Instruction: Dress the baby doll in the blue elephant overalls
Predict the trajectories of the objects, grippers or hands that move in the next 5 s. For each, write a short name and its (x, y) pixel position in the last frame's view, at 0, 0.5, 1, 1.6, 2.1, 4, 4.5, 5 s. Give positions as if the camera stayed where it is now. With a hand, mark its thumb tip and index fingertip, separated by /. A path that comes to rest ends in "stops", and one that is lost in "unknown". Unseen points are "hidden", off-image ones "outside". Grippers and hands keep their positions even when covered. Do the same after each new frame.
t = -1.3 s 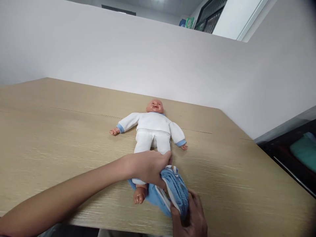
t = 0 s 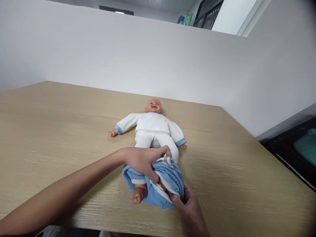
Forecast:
blue elephant overalls: (160, 182) (165, 174) (159, 167) (156, 159) (156, 161) (154, 158) (153, 157) (154, 154)
left hand: (156, 186)/(168, 161) (159, 180)/(165, 157) (157, 180)/(155, 159) (142, 155)/(142, 145) (139, 144)/(139, 145) unknown
right hand: (167, 192)/(168, 174) (173, 180)/(178, 161) (175, 179)/(171, 162) (170, 141)/(169, 143) (167, 145)/(166, 147) (167, 134)/(165, 138) (168, 140)/(168, 142) (172, 133)/(165, 135)

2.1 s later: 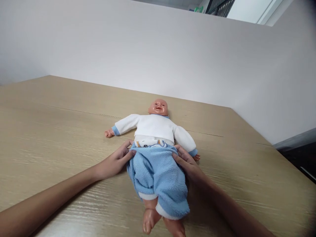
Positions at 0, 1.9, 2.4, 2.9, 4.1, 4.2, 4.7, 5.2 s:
blue elephant overalls: (159, 171) (156, 166) (155, 165) (156, 161) (158, 158) (158, 161) (156, 165) (155, 165)
right hand: (172, 152)/(171, 153) (173, 139)/(170, 143) (173, 146)/(172, 147) (178, 138)/(169, 139) (179, 146)/(183, 155) unknown

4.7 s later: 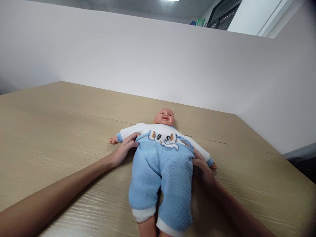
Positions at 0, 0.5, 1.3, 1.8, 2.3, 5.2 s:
blue elephant overalls: (162, 171) (160, 171) (160, 171) (160, 170) (160, 167) (155, 169)
left hand: (140, 145)/(139, 145) (145, 137)/(142, 142) (144, 134)/(142, 140) (139, 132)/(139, 131) (138, 133)/(139, 134) (152, 125)/(151, 127)
right hand: (188, 159)/(181, 145) (180, 152)/(181, 155) (184, 146)/(180, 143) (161, 122)/(162, 124) (133, 129)/(133, 128) (160, 129)/(161, 131)

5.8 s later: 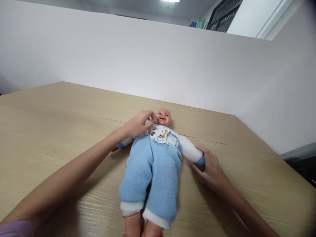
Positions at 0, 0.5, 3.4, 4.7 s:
left hand: (154, 122)/(156, 122) (186, 141)/(183, 140) (171, 131)/(171, 130) (179, 145)/(171, 143)
right hand: (191, 161)/(195, 149) (198, 144)/(204, 143) (179, 140)/(175, 140) (181, 144)/(181, 149)

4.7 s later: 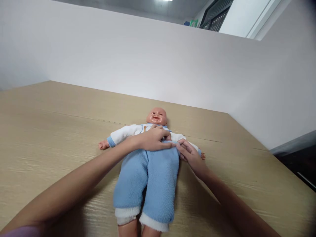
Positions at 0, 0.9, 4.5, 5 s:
left hand: (176, 145)/(167, 144) (180, 141)/(180, 136) unknown
right hand: (177, 144)/(178, 149) (193, 151)/(200, 137) (173, 159)/(172, 156) (176, 161)/(176, 160)

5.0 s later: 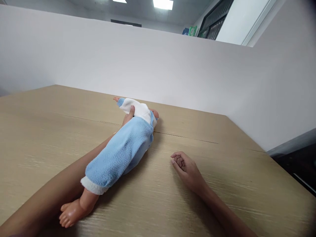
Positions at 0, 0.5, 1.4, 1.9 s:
baby doll in white top: hidden (143, 144) (153, 151) (154, 149)
blue elephant overalls: hidden (137, 160) (151, 168) (151, 168)
right hand: (173, 160)/(173, 159) (172, 160)/(172, 158) (193, 146)/(190, 146) (192, 148)/(191, 149)

